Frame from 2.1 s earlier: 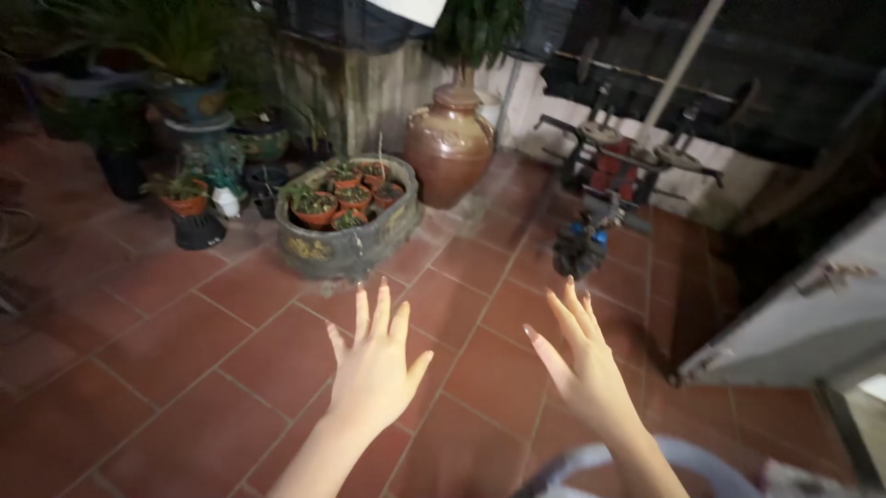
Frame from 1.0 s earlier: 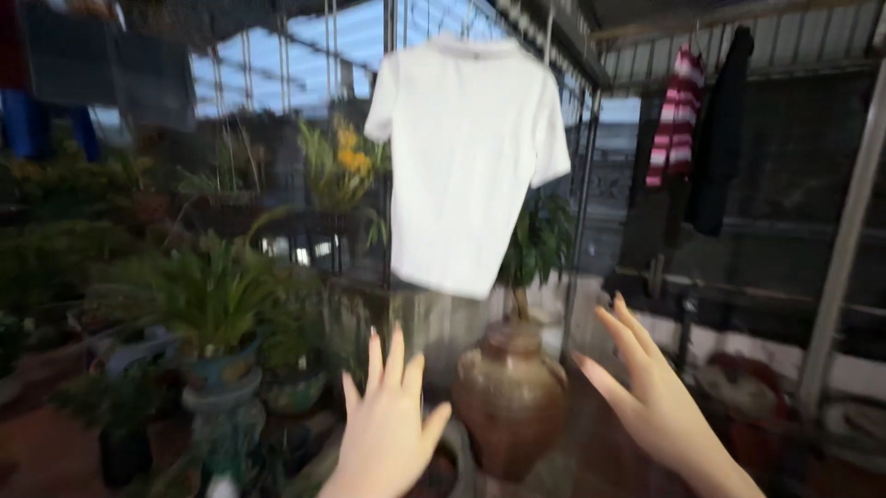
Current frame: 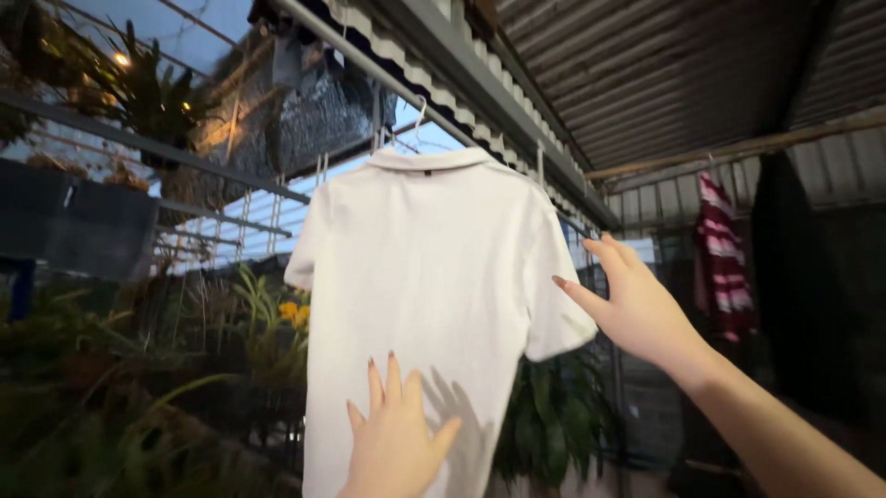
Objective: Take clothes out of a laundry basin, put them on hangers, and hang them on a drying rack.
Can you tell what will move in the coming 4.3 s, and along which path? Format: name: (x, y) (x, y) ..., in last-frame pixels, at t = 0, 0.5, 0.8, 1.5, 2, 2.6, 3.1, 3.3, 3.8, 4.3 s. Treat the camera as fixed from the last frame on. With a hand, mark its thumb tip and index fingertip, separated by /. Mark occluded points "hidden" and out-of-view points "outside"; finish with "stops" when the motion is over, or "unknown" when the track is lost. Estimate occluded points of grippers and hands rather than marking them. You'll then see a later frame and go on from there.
white polo shirt: (422, 311) (422, 311) (419, 264) (408, 252) (423, 242) (357, 386) outside outside outside hidden
white wire hanger: (415, 141) (415, 141) (418, 141) (402, 137) (415, 116) (332, 307) outside outside outside outside
left hand: (458, 418)/(416, 383) (445, 349)/(412, 309) (429, 327)/(399, 294) (393, 328)/(361, 296) (340, 332)/(299, 311) (369, 356)/(364, 411) outside outside outside unknown
right hand: (562, 284)/(587, 245) (511, 210)/(531, 180) (497, 195)/(509, 180) (478, 168)/(481, 191) (483, 155)/(487, 170) (450, 334)/(468, 350) unknown

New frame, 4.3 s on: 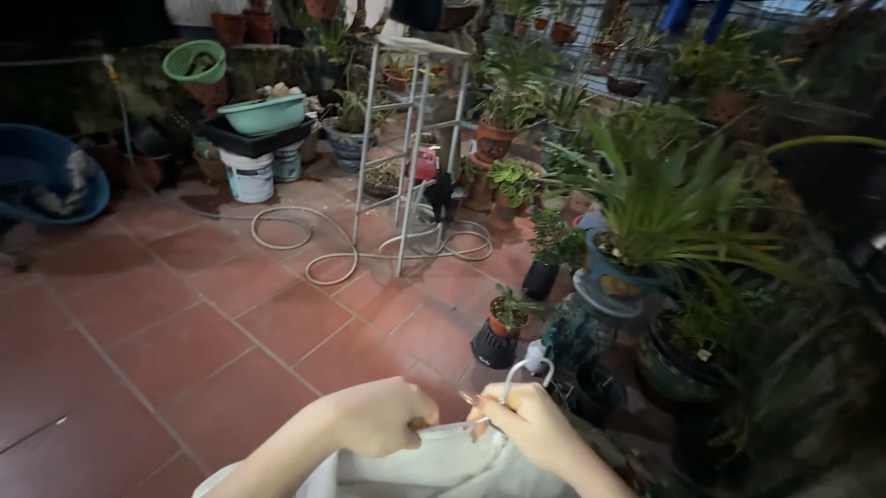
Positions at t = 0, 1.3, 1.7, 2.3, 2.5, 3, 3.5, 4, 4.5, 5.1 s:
white polo shirt: (422, 468) (242, 419) (190, 416) (18, 395) outside outside outside outside outside hidden
white wire hanger: (498, 408) (333, 346) (274, 334) (125, 314) (91, 295) outside outside outside outside outside
left hand: (410, 442)/(408, 437) (194, 437)/(133, 426) (114, 451)/(77, 447) outside outside outside outside outside outside unknown
right hand: (473, 396)/(472, 429) (299, 340)/(310, 363) (242, 337)/(253, 353) (96, 301)/(109, 318) (65, 286)/(67, 305) outside outside outside outside outside

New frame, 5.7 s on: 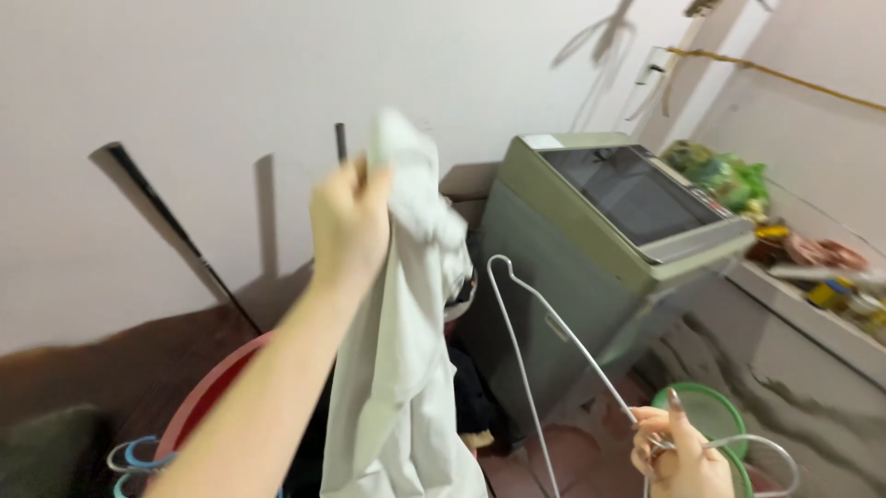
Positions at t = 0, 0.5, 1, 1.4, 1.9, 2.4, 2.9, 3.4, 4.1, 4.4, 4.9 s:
white polo shirt: (401, 332) (384, 396) (368, 391) (368, 391) (368, 391) (368, 391) (376, 395) (373, 384) (375, 380) (380, 379) (387, 384)
white wire hanger: (588, 401) (490, 348) (337, 383) (291, 465) (231, 490) stops
left hand: (388, 171)/(382, 205) (396, 496)/(398, 479) (379, 478)/(354, 475) outside outside outside outside/(368, 489) (397, 459)/(366, 424) (348, 409)/(346, 390) (339, 391)/(340, 396) (331, 385)/(342, 394)
right hand: (676, 393)/(643, 438) (534, 319)/(524, 339) (363, 344)/(353, 343) (278, 396)/(283, 395) (358, 385)/(349, 388) (431, 392)/(422, 391) (436, 448)/(425, 438) (420, 402)/(430, 400) (407, 358)/(401, 343) (420, 395)/(419, 355) (469, 349)/(456, 325)

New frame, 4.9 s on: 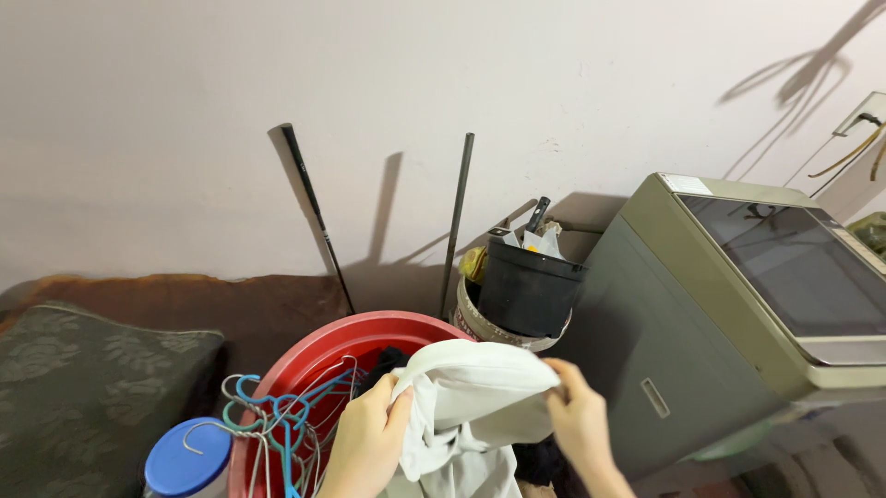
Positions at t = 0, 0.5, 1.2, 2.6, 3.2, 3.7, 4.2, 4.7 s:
white polo shirt: (468, 415) (505, 447) outside outside outside outside outside outside
white wire hanger: (298, 436) (298, 436) (298, 436) (298, 436) (298, 436) (312, 477) (333, 460) (357, 424)
left hand: (409, 390)/(416, 402) (416, 422)/(408, 378) outside outside outside outside outside outside
right hand: (552, 396)/(543, 365) (677, 420)/(672, 403) outside outside outside outside outside outside

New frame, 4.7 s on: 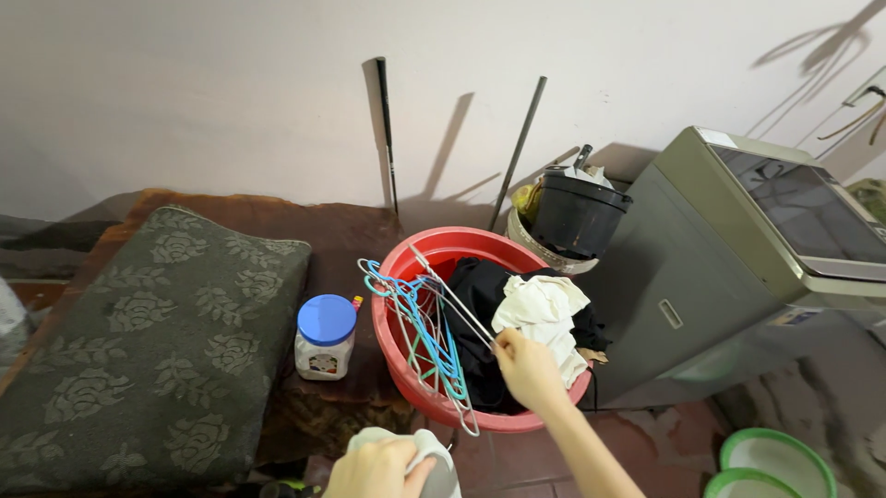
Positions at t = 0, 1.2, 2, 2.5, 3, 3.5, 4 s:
white polo shirt: (415, 459) outside outside outside outside outside outside
white wire hanger: (457, 304) outside outside outside outside outside (583, 490)
left hand: (433, 460)/(404, 466) (485, 444)/(462, 472) (558, 497)/outside outside outside outside outside
right hand: (497, 348)/(501, 356) outside outside outside outside outside outside

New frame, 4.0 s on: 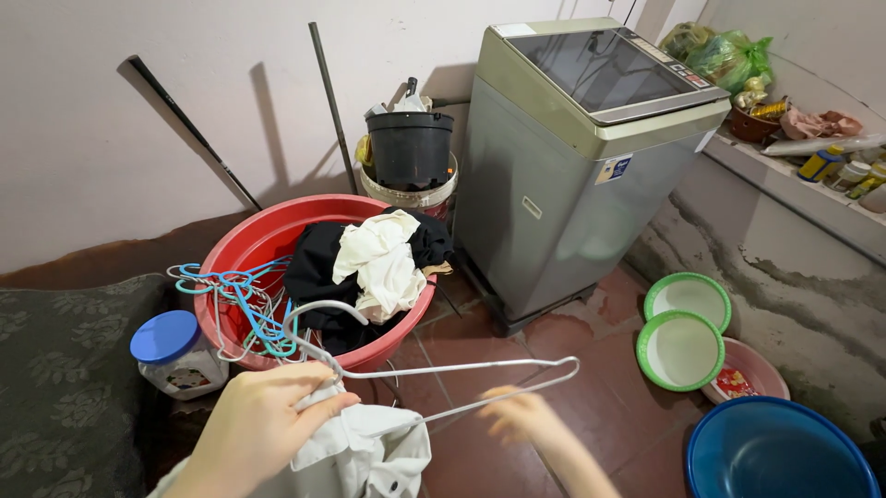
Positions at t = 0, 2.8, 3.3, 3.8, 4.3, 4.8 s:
white polo shirt: (360, 450) (449, 428) (434, 434) (438, 424) (435, 423) (438, 412)
white wire hanger: (374, 385) hidden hidden (336, 457) (343, 458) (360, 441)
right hand: (492, 410)/(479, 401) (520, 355)/(528, 360) (509, 372)/(522, 373) (506, 359)/(525, 366) (508, 355)/(521, 360) (498, 351)/(515, 355)

